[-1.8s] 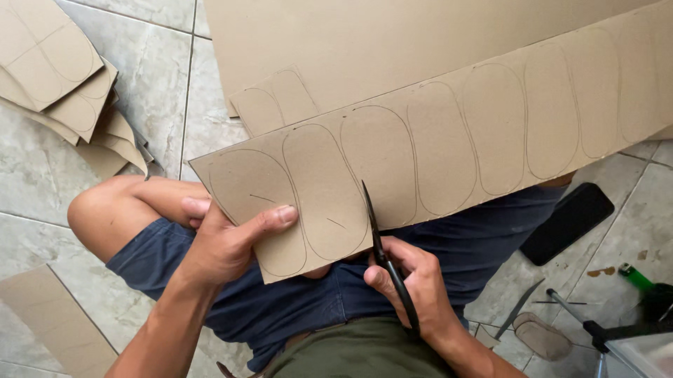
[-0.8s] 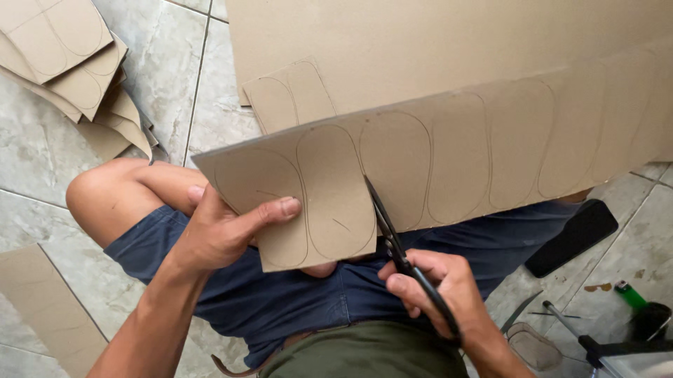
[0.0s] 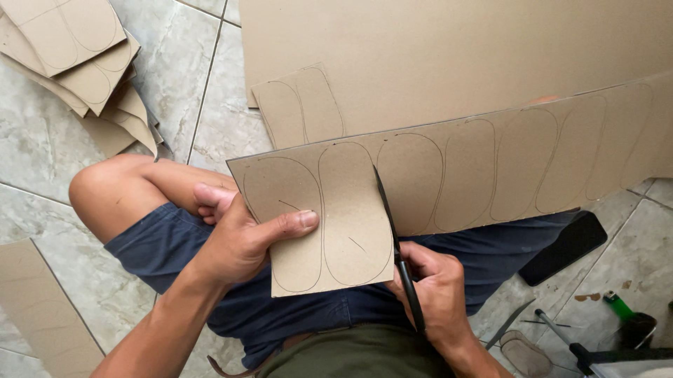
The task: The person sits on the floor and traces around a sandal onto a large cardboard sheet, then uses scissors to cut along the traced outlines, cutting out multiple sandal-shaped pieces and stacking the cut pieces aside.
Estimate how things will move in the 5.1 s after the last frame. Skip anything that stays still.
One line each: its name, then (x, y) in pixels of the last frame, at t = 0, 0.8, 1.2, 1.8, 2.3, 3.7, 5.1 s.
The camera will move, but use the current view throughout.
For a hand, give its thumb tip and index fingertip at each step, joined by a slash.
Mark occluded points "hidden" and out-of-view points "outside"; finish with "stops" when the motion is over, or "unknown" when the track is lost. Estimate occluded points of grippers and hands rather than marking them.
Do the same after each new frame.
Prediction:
black scissors: (399, 255) (394, 231) (412, 205) (412, 209) (406, 192) (403, 168) outside
long cardboard strip with traced soles: (457, 175) (498, 172) (463, 163) stops
shorter cardboard strip with traced soles: (44, 310) (44, 310) (44, 310) (44, 310) (44, 310) (44, 310) (523, 124)
cut cardboard piece with two sole outlines: hidden (323, 226) (190, 113) (155, 70) (58, 1) stops
left hand: (307, 219)/(319, 187) (306, 226)/(328, 195) (140, 117)/(145, 94) (74, 77)/(70, 45) (24, 67)/outside (17, 146)/outside (282, 233)/(314, 195)
right hand: (381, 264)/(385, 261) (384, 240)/(377, 246) (396, 217)/(388, 225) (393, 221)/(388, 226) (391, 216)/(391, 213) (393, 191)/(393, 184) outside/(661, 83)

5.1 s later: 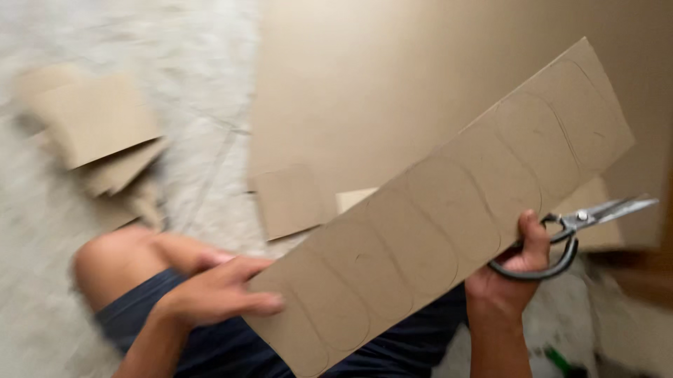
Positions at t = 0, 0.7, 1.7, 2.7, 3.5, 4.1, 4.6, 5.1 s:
black scissors: (568, 227) (458, 348) (387, 351) (379, 343) (388, 342) (382, 338) (380, 341) (382, 323)
shorter cardboard strip with traced soles: (442, 215) (430, 244) (418, 238) (426, 252) (429, 265) (431, 269) (431, 272) (479, 269)
left hand: (280, 300)/(302, 271) (322, 256)/(326, 227) (320, 269)/(322, 243) (308, 283)/(309, 251) (308, 272)/(311, 243) (312, 283)/(319, 264) (310, 288)/(315, 267) (311, 297)/(320, 269)
right hand: (529, 221)/(514, 197) (458, 364)/(434, 353) (388, 359)/(357, 326) (371, 361)/(365, 354) (378, 358)/(368, 357) (369, 346)/(366, 337) (371, 353)/(366, 350) (366, 330)/(363, 330)

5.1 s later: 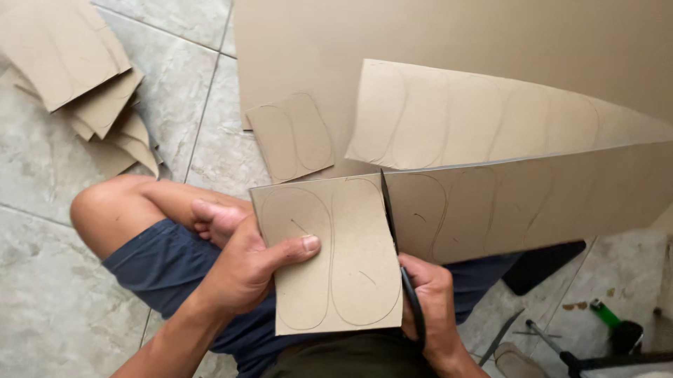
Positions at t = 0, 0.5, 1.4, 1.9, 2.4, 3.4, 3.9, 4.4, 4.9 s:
black scissors: (401, 265) (409, 221) (470, 276) (390, 261) (366, 256) (365, 262) (370, 265) (374, 279) (339, 287)
shorter cardboard strip with traced soles: (526, 205) (487, 186) (509, 208) (355, 55) (370, 97) (393, 135) (399, 155) (395, 186) (344, 196)
cut cardboard piece with two sole outlines: (330, 255) (64, 78) (54, 61) stops
left hand: (311, 242)/(325, 209) (12, 91)/outside (413, 220)/(424, 216) (209, 181)/(200, 129) (239, 205)/(240, 171) (242, 229)/(255, 189) (248, 232)/(250, 182) (242, 244)/(246, 197) (207, 265)/(208, 223)
right hand: (382, 271)/(379, 271) (400, 243)/(391, 247) (432, 300)/(410, 279) (403, 305)/(366, 267) (348, 277)/(338, 223) (345, 289)/(343, 264) (353, 303)/(363, 270) (364, 311)/(368, 295) (331, 310)/(324, 290)

